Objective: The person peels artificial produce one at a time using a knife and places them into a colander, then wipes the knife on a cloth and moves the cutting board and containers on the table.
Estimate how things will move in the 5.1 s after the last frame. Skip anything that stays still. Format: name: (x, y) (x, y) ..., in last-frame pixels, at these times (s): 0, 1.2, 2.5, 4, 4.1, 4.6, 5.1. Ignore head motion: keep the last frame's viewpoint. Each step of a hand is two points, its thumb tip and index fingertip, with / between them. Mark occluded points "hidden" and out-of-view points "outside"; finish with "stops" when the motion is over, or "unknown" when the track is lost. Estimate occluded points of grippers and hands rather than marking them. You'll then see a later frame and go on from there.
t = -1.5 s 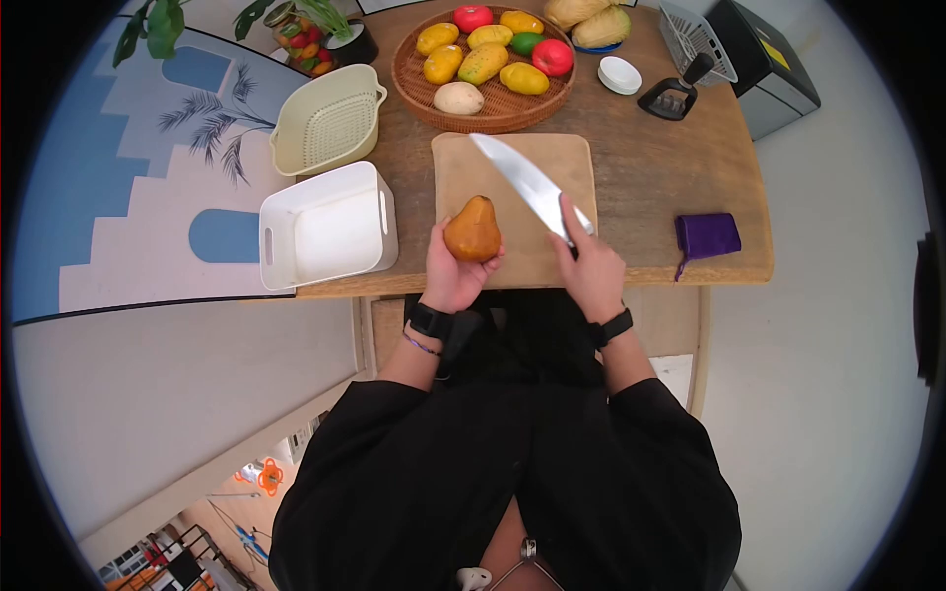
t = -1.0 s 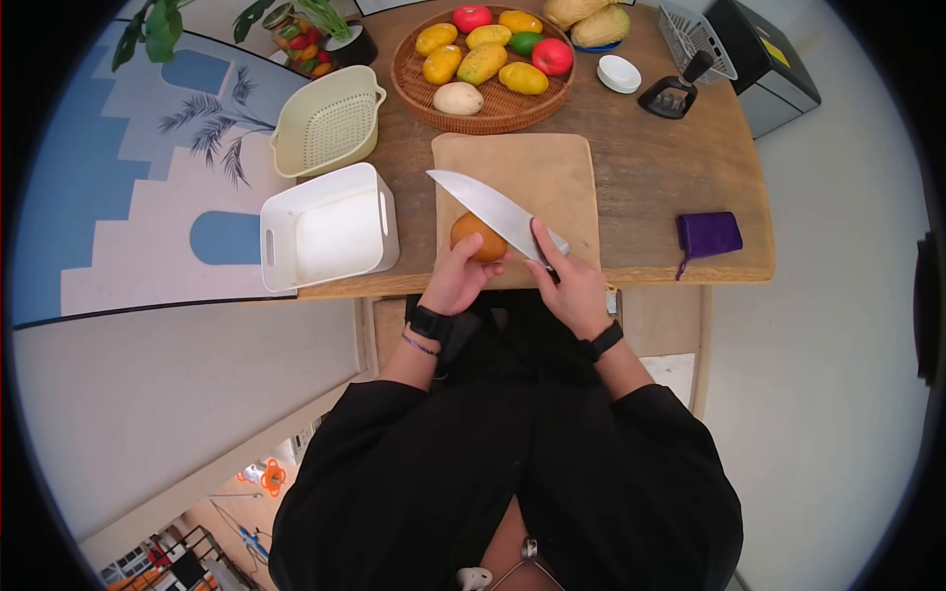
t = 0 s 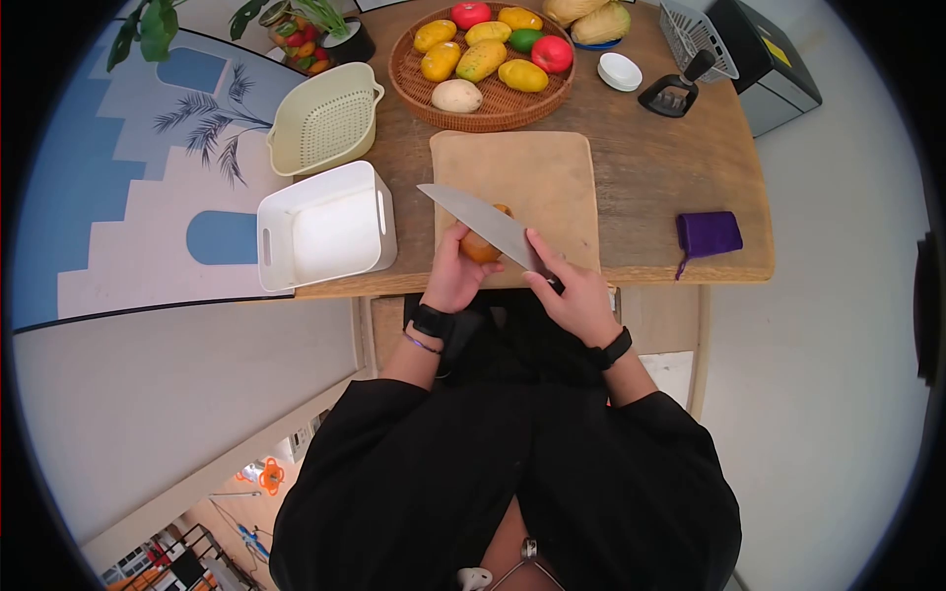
brown pear: (482, 244) (471, 231) (463, 238) (461, 218) (455, 216) (444, 218) (442, 215)
large kitchen knife: (494, 226) (524, 207) (513, 199) (501, 216) (504, 225) (519, 258) (532, 253)
left hand: (457, 219)/(486, 215) (488, 251)/(453, 220) (441, 219)/(485, 225) (434, 207)/(470, 198) (424, 206)/(464, 198) (403, 205)/(457, 199) (405, 207)/(453, 197)
right hand: (529, 276)/(532, 229) (549, 257)/(554, 222) (533, 255)/(541, 209) (529, 272)/(535, 228) (533, 278)/(537, 232) (554, 298)/(554, 255) (565, 294)/(565, 252)

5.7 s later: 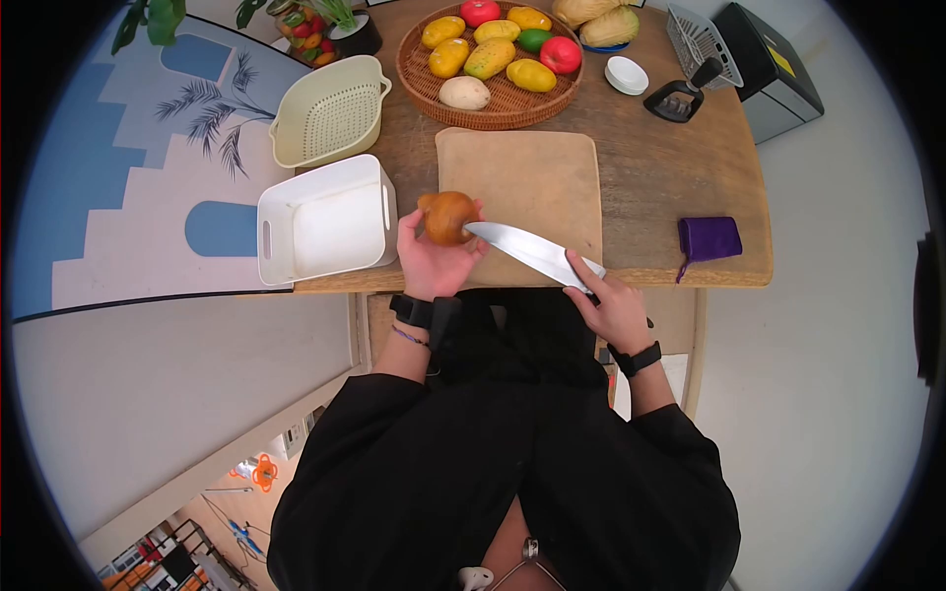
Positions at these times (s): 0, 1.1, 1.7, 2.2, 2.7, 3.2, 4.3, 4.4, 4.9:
brown pear: (446, 217) (478, 239) (497, 241) (495, 236) (468, 221) (478, 220) (300, 103) (304, 100) (321, 104)
large kitchen knife: (537, 254) (498, 236) (519, 207) (534, 197) (499, 216) (511, 213) (539, 198) (539, 197) (537, 183)
left hand: (415, 207)/(461, 197) (453, 213)/(482, 210) (472, 223)/(502, 219) (510, 261)/(497, 210) (459, 214)/(472, 190) (452, 212)/(480, 196) (320, 114)/(298, 91) (323, 112)/(294, 96) (317, 106)/(303, 96)
right hand: (569, 292)/(570, 252) (537, 283)/(536, 237) (539, 260)/(546, 216) (556, 254)/(563, 213) (529, 269)/(534, 223) (536, 265)/(540, 224) (553, 259)/(561, 220) (553, 260)/(561, 221) (550, 244)/(558, 206)

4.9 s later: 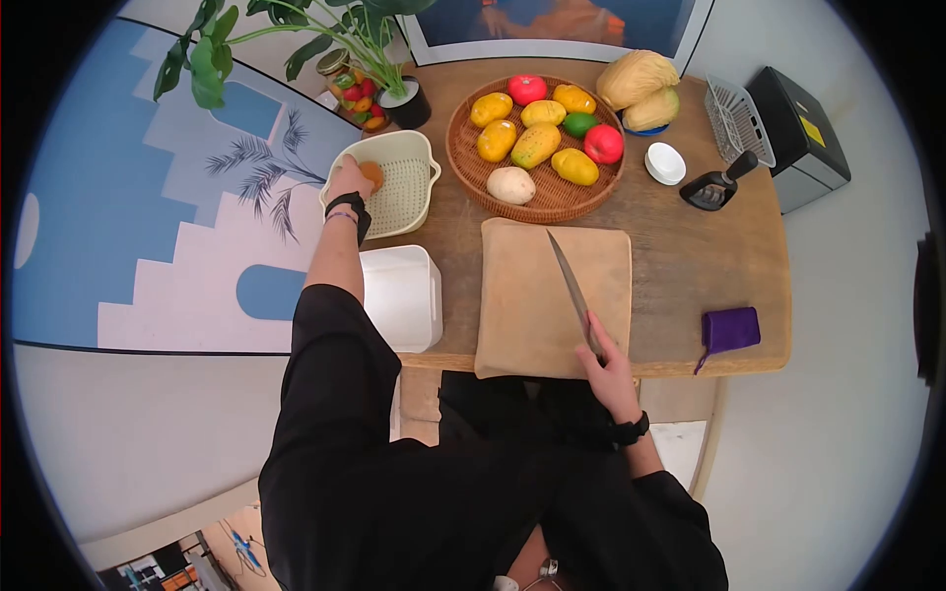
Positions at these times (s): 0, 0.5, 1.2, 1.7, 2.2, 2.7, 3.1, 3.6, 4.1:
large kitchen knife: (573, 290) (575, 281) (603, 297) (600, 306) (558, 314) (553, 333) (566, 318) (568, 313) (571, 310)
cream-colored potato: (510, 185) (510, 185) (530, 170) (554, 319) (548, 330) (555, 328) (545, 329) (542, 337) (538, 343)
left hand: (367, 178)/(353, 164) (360, 169)/(360, 152) (541, 195)/(520, 153) (565, 320)/(556, 288) (567, 351)/(550, 302) (566, 355)/(552, 303) (558, 347)/(553, 308) (527, 332)/(552, 315) (508, 321)/(554, 328)
right hand: (580, 349)/(591, 312) (582, 341)/(593, 304) (601, 358)/(612, 321) (597, 363)/(608, 324) (567, 372)/(577, 327) (571, 379)/(580, 338) (578, 364)/(590, 327) (575, 363)/(588, 325) (583, 357)/(596, 320)

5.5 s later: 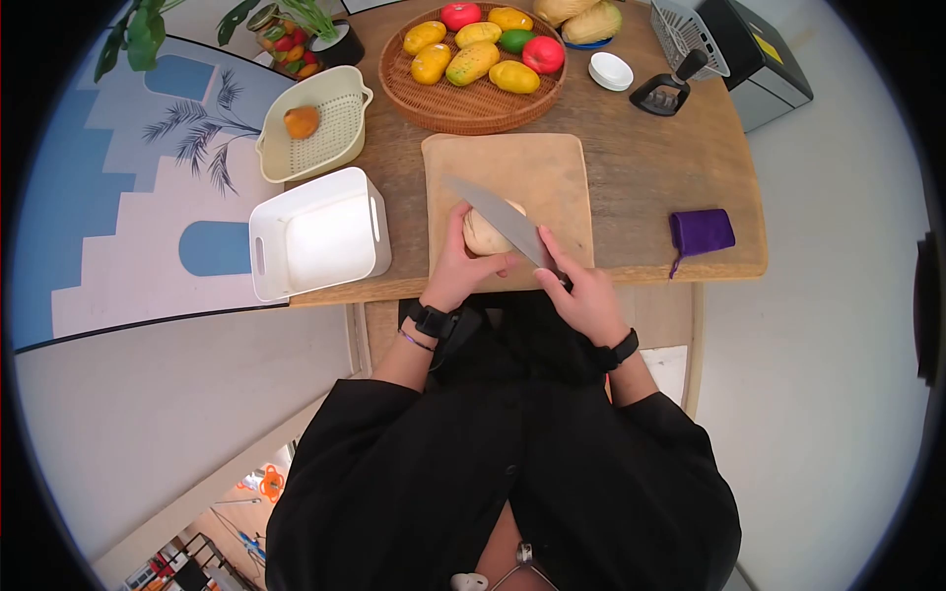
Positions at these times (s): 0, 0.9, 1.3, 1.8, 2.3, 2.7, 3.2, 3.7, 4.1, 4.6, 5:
large kitchen knife: (510, 225) (492, 236) (502, 227) (497, 225) (491, 230) (490, 229) (489, 229) (488, 231) (493, 229) (491, 227) (495, 217)
cream-colored potato: (491, 230) (497, 238) (492, 249) (492, 252) (491, 257) (491, 259) (491, 261) (493, 262) (492, 257) (490, 255) (488, 249)
left hand: (514, 257)/(484, 199) (486, 240)/(488, 214) (495, 258)/(496, 221) (486, 252)/(496, 224) (485, 248)/(490, 221) (480, 240)/(494, 226) (483, 242)/(487, 226) (488, 234)/(499, 233) (497, 244)/(496, 227) (496, 249)/(491, 228) (490, 248)/(489, 227)
right hand: (539, 276)/(542, 230) (526, 283)/(529, 232) (531, 278)/(536, 229) (529, 279)/(529, 231) stops

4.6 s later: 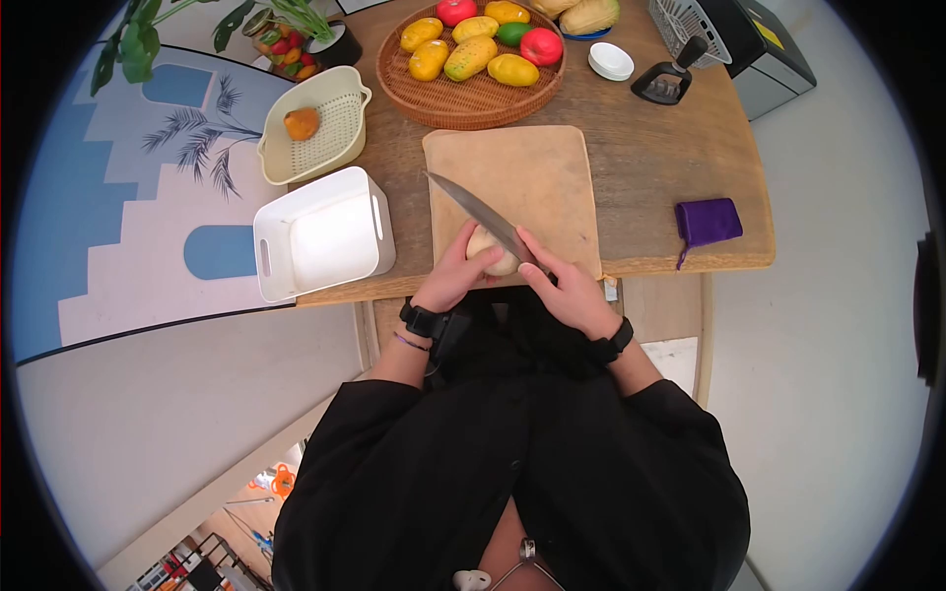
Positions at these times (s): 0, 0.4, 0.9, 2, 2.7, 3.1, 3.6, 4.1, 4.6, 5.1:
cream-colored potato: (492, 250) (490, 244) (492, 244) (485, 243) (478, 241) stops
left hand: (497, 244)/(493, 222) (492, 243)/(491, 222) (503, 260)/(494, 215) (489, 254)/(484, 213) (489, 242)/(472, 209) (481, 237)/(477, 207) (469, 226)/(480, 209) (475, 228)/(477, 207) (468, 229)/(473, 209) (462, 234)/(474, 212)

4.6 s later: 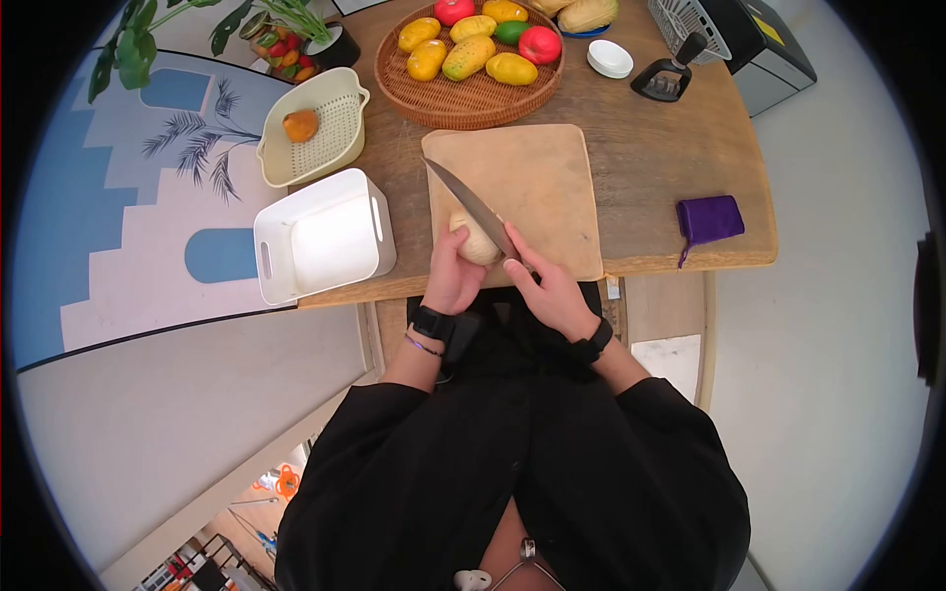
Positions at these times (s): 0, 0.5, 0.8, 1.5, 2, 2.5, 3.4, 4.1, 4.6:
left hand: (468, 229)/(473, 209) (462, 235)/(474, 212) (457, 231)/(470, 212) (453, 229)/(468, 213) (447, 217)/(483, 209) (495, 247)/(469, 215) (468, 230)/(453, 208) (428, 218)/(450, 205) (429, 223)/(468, 218)

